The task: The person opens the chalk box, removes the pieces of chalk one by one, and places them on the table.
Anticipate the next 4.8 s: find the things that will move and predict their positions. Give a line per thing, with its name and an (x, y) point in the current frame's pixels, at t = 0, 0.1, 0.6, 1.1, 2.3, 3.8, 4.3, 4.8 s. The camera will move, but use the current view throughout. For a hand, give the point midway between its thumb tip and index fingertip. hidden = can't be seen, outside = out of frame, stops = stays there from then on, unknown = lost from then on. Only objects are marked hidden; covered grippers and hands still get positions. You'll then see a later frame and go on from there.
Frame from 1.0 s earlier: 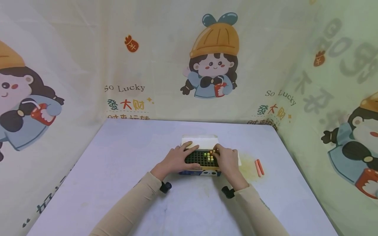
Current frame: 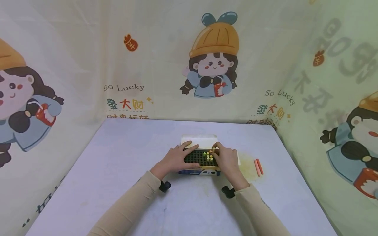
yellow chalk stick: (214, 151) (214, 151) (214, 150) (215, 148) (215, 148) (217, 146) (225, 142) (240, 142)
right hand: (213, 152) (213, 153) (212, 153) (214, 150) (214, 150) (216, 149) (223, 147) (240, 145)

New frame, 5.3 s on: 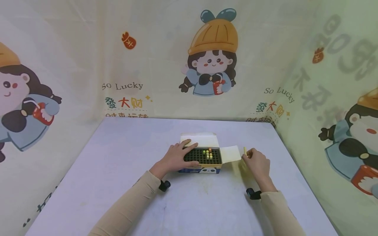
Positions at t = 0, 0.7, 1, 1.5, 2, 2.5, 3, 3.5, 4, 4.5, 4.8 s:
yellow chalk stick: (245, 152) (250, 160) (252, 159) (253, 159) (253, 161) stops
right hand: (248, 157) (255, 164) (257, 164) (257, 163) (243, 149) (212, 152) (209, 158) (211, 160) (211, 160) (213, 157) (213, 157)

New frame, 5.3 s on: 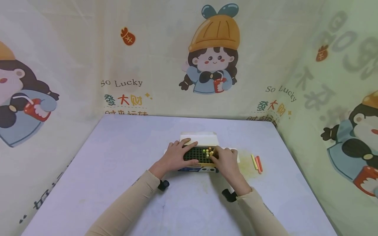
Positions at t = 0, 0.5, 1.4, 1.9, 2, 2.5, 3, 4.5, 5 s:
yellow chalk stick: (211, 153) (213, 151) (212, 151) (215, 148) (215, 148) (232, 147) (252, 150) (250, 162) (248, 162)
right hand: (212, 159) (213, 155) (212, 156) (217, 150) (217, 150) (233, 147) (253, 150) (254, 168) (253, 167)

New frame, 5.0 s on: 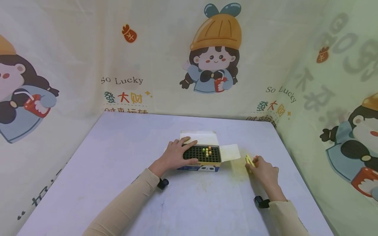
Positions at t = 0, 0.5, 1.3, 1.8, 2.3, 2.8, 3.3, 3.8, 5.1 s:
golden yellow chalk stick: (210, 152) (210, 152) (210, 152) (211, 152) (212, 151) (211, 151) (211, 150) (213, 147) (243, 149)
right hand: (252, 166) (243, 150) (210, 154) (211, 154) (211, 153) (211, 150) (211, 153) (214, 148) (244, 146)

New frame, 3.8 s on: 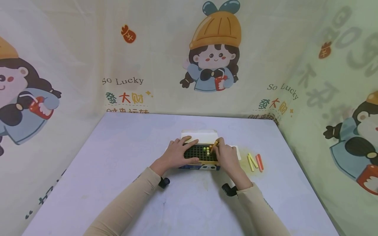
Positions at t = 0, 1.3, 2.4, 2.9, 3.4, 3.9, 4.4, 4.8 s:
golden yellow chalk stick: (214, 146) (244, 148) (247, 156) (246, 157) (246, 160) stops
right hand: (215, 147) (245, 145) (248, 158) (248, 155) (236, 138) (212, 149) stops

